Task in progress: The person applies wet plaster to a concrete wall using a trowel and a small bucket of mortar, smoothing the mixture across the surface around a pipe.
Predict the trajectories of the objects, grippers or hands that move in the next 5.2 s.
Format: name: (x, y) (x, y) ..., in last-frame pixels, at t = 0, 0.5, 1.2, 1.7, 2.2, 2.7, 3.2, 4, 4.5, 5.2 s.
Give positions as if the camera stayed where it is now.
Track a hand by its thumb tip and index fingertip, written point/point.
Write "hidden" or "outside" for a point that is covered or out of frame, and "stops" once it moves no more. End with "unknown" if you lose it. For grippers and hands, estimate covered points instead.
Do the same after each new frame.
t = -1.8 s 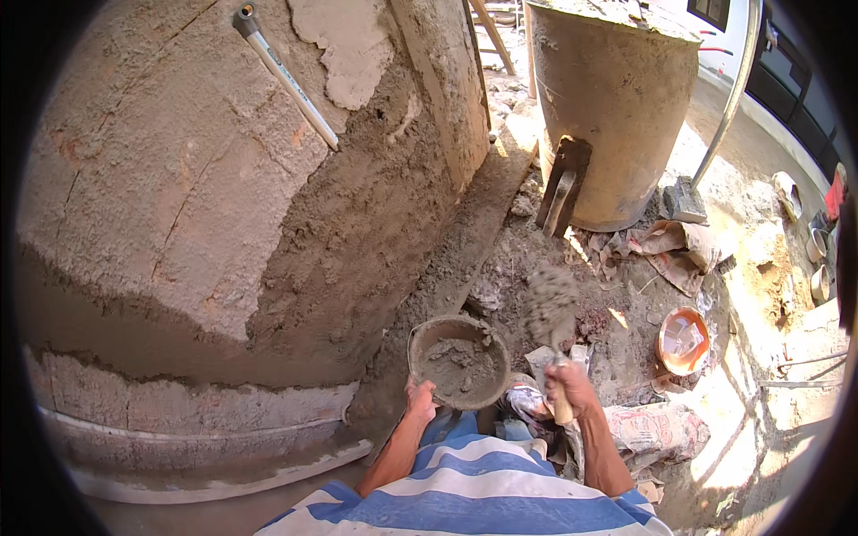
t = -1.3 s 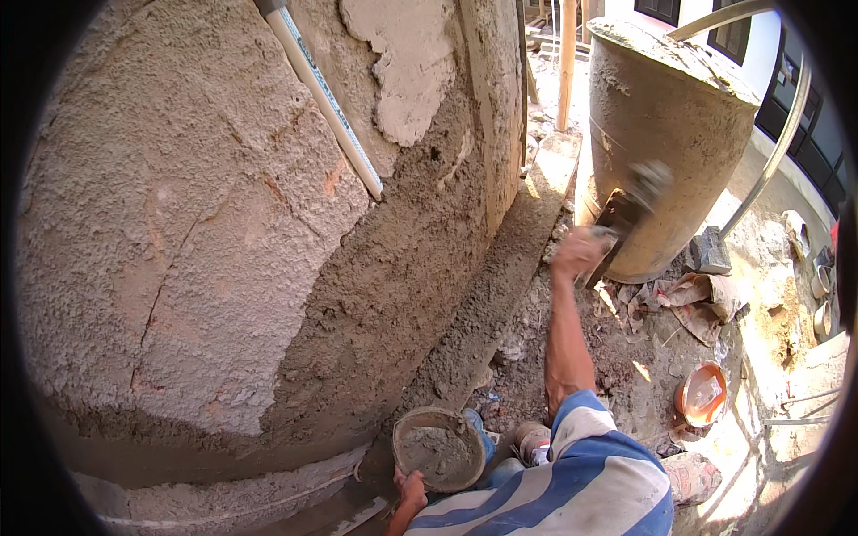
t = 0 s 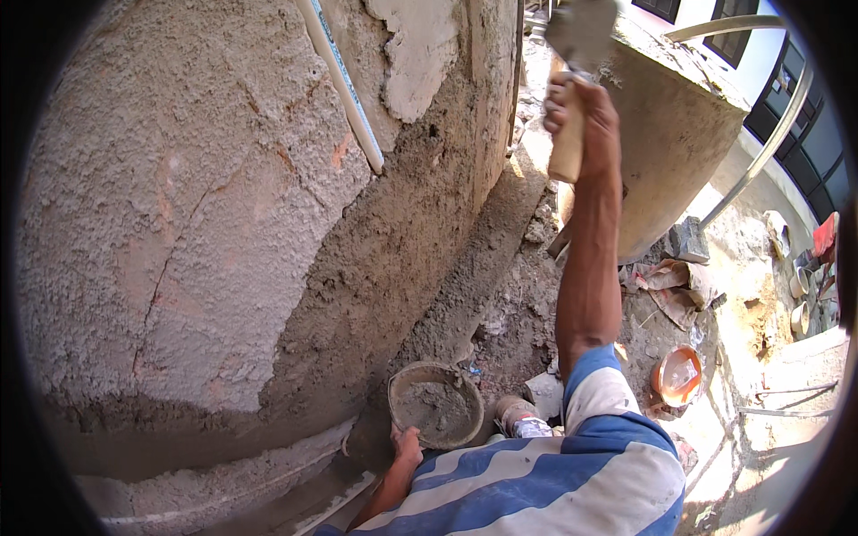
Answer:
steel trowel with wooden handle: (575, 74) (440, 277) (435, 199) (655, 272) (406, 319) (496, 442) (533, 422) (506, 479) (683, 486) (454, 473)
small mortar-coated brownish bucket: (436, 406) (436, 418) (429, 416) (433, 418) (429, 429) (475, 438) (490, 454) (443, 471) (395, 483) (426, 501)
left hand: (416, 432)/(402, 415) (416, 441)/(402, 428) (411, 438)/(396, 422) (414, 440)/(401, 422) (419, 448)/(400, 432) (455, 463)/(443, 439) (468, 483)/(457, 457) (430, 499)/(410, 483) (399, 505)/(381, 496) (428, 523)/(411, 511)
right hand: (573, 85)/(557, 88) (428, 312)/(431, 307) (413, 220)/(411, 225) (634, 283)/(628, 285) (390, 363)/(399, 355) (496, 457)/(506, 456) (550, 442)/(555, 440) (512, 497)/(509, 496) (680, 449)/(677, 440) (477, 486)/(473, 476)

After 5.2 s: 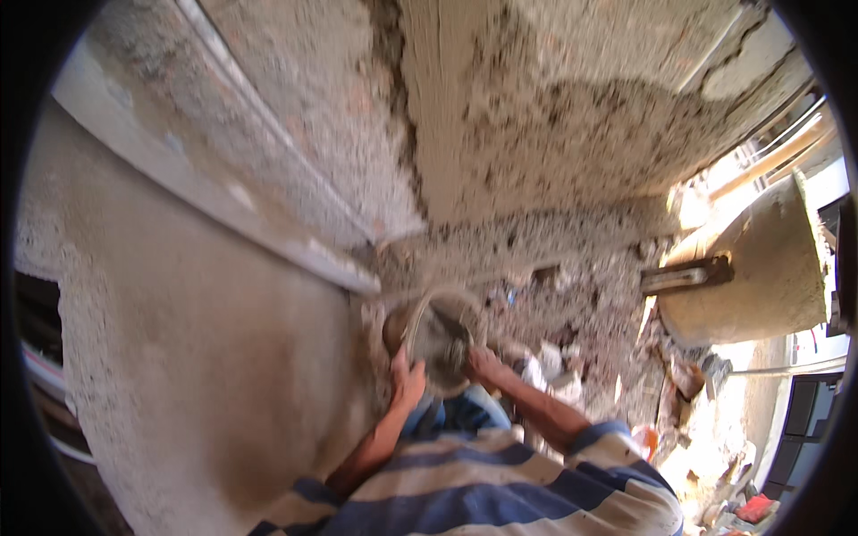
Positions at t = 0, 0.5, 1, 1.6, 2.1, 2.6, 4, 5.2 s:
steel trowel with wooden handle: (464, 343) (479, 383) (486, 368) (767, 379) (586, 157) (454, 337) (739, 308) (514, 328)
small mortar-coated brownish bucket: (437, 339) (487, 340) (484, 332) (440, 322) (419, 327) (455, 331) (439, 317) (495, 321)
left hand: (416, 362)/(410, 339) (449, 371)/(444, 331) (444, 366)/(441, 344) (411, 342)/(403, 330) (400, 356)/(383, 344) (427, 357)/(423, 334) (412, 341)/(399, 323) (463, 346)/(460, 316)
right hand: (471, 370)/(474, 360) (474, 395)/(476, 399) (490, 397)/(487, 401) (749, 352)/(742, 335) (581, 197)/(587, 195) (464, 359)/(466, 354) (698, 327)/(691, 318) (522, 344)/(523, 345)

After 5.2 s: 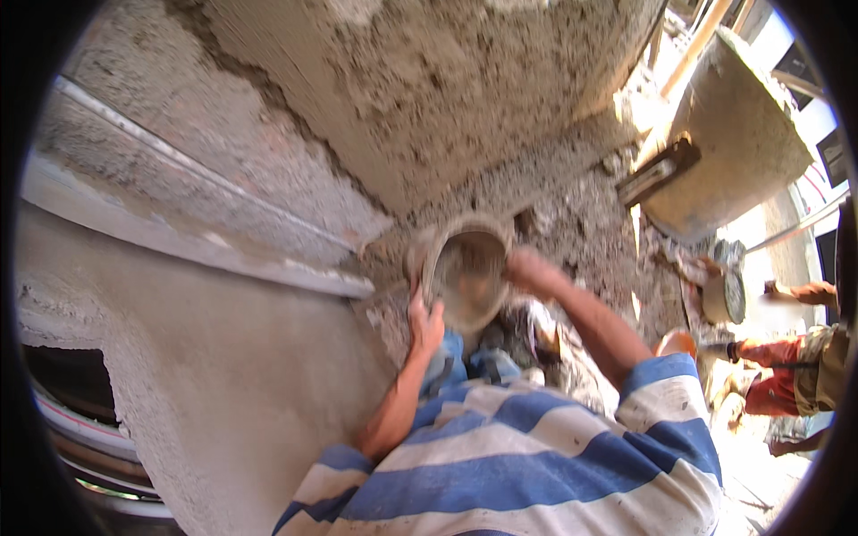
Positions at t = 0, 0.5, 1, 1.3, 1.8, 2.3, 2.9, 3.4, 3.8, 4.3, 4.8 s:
steel trowel with wooden handle: (491, 275) (490, 287) (542, 264) (756, 223) (485, 157) (474, 275) (500, 268) (647, 206) (721, 194) (473, 236) (522, 210)
small mortar-coated brownish bucket: (464, 272) (500, 253) (464, 246) (438, 260) (414, 298) (464, 243) (518, 239) (468, 233) (415, 259) (438, 227) (522, 183)
left hand: (441, 302)/(432, 277) (460, 288)/(457, 253) (444, 271)/(441, 264) (413, 286)/(410, 276) (396, 322)/(386, 316) (439, 274)/(437, 251) (470, 268)/(467, 229) (439, 251)/(443, 246) (389, 278)/(394, 272) (418, 244)/(413, 232) (488, 211)/(485, 178)
right hand: (502, 287)/(505, 288) (486, 302)/(487, 309) (539, 289)/(538, 295) (730, 213)/(723, 208) (491, 177)/(494, 182) (485, 279)/(488, 278) (493, 271)/(490, 282) (629, 229)/(621, 234) (688, 146)/(682, 149) (481, 259)/(493, 261) (527, 222)/(532, 227)

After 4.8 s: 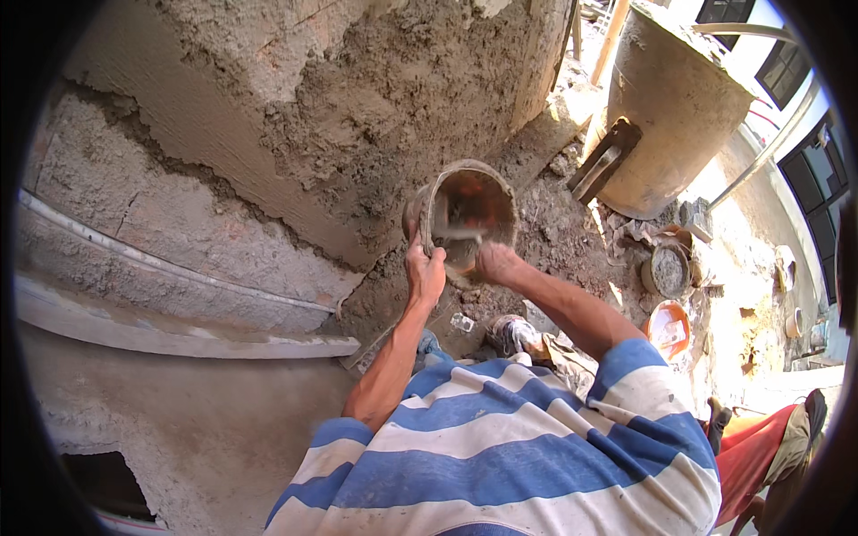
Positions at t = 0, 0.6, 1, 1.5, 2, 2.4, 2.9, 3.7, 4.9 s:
steel trowel with wooden handle: (472, 241) (492, 276) (550, 223) (459, 113) (552, 372) (477, 458) (473, 463) (499, 433) (447, 120)
small mortar-coated brownish bucket: (464, 218) (511, 241) (451, 218) (404, 273) (454, 275) (793, 291) (747, 314) stops
left hand: (439, 254)/(429, 223) (468, 272)/(461, 225) (415, 240)/(422, 236) (380, 281)/(380, 278) (432, 268)/(431, 264) (733, 176)/(736, 150) (794, 169)/(802, 136) (536, 277)/(544, 272) (389, 384)/(388, 384)
right hand: (480, 252)/(486, 255) (481, 272)/(483, 287) (550, 236)/(543, 246) (473, 137)/(476, 140) (528, 378)/(525, 386) (488, 457)/(481, 457) (471, 447)/(459, 445) (479, 427)/(474, 432) (426, 131)/(424, 140)

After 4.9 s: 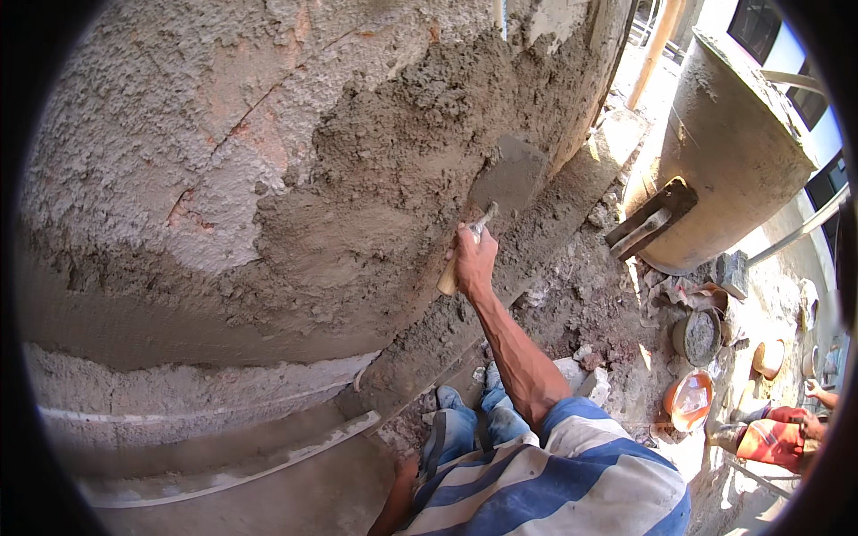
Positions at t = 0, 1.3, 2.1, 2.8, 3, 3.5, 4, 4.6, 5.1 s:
steel trowel with wooden handle: (491, 208) (686, 298) (322, 359) (768, 359) (742, 333) (470, 417) (614, 405) (714, 371) (729, 350)
small mortar-coated grey bucket: (697, 336) (697, 336) (697, 336) (697, 336) (697, 336) (697, 336) (697, 336) (697, 336) (690, 353)
left hand: (411, 453)/(409, 450) (391, 425)/(391, 419) (398, 457)/(401, 457) (401, 427)/(401, 426) (401, 420)/(403, 418) (393, 446)/(395, 445) (418, 408)/(421, 412) (476, 356)/(465, 360) (452, 364)/(450, 381)
right hand: (463, 224)/(460, 233) (658, 287)/(662, 285) (287, 357)/(289, 359) (720, 354)/(712, 332) (690, 267)/(688, 270) (461, 425)/(461, 429) (601, 399)/(598, 401) (702, 359)/(698, 361) (727, 339)/(724, 335)

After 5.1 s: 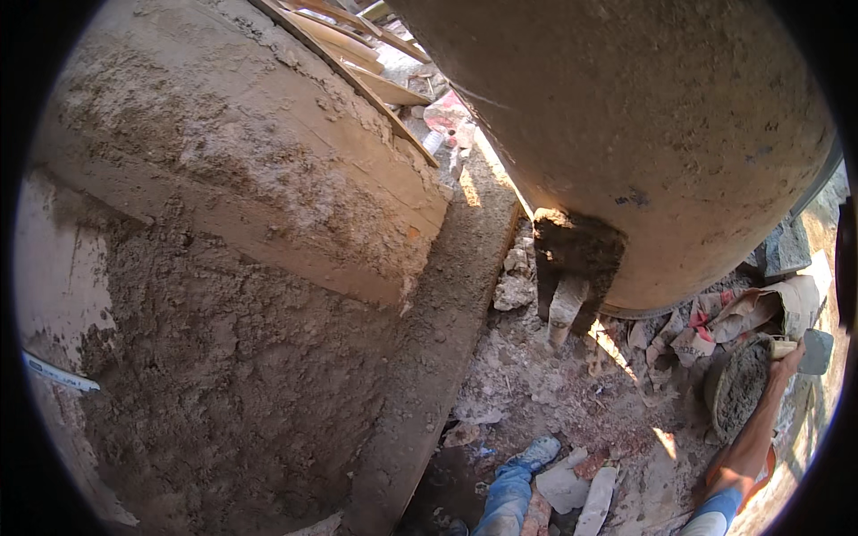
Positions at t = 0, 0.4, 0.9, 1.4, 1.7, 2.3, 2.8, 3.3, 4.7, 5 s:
steel trowel with wooden handle: (800, 350) (794, 389) (731, 453) (631, 441) (659, 419) (639, 408) (596, 438) (613, 432) (361, 527) (613, 497)
small mortar-coated grey bucket: (741, 389) (743, 369) (644, 440) (568, 444) (610, 410) (620, 400) stops
left hand: (393, 528)/outside (408, 534)/(413, 533) (392, 532)/(396, 527) outside outside/(403, 531) (408, 527)/(412, 519) outside/(401, 530) outside/(408, 530) unknown
right hand: (795, 332)/(788, 328) (800, 370)/(793, 361) (734, 443)/(717, 448) (627, 440)/(614, 442) (650, 413)/(637, 410) (621, 425)/(612, 436) (593, 429)/(588, 445) (591, 450)/(590, 459) outside (604, 505)/(605, 511)

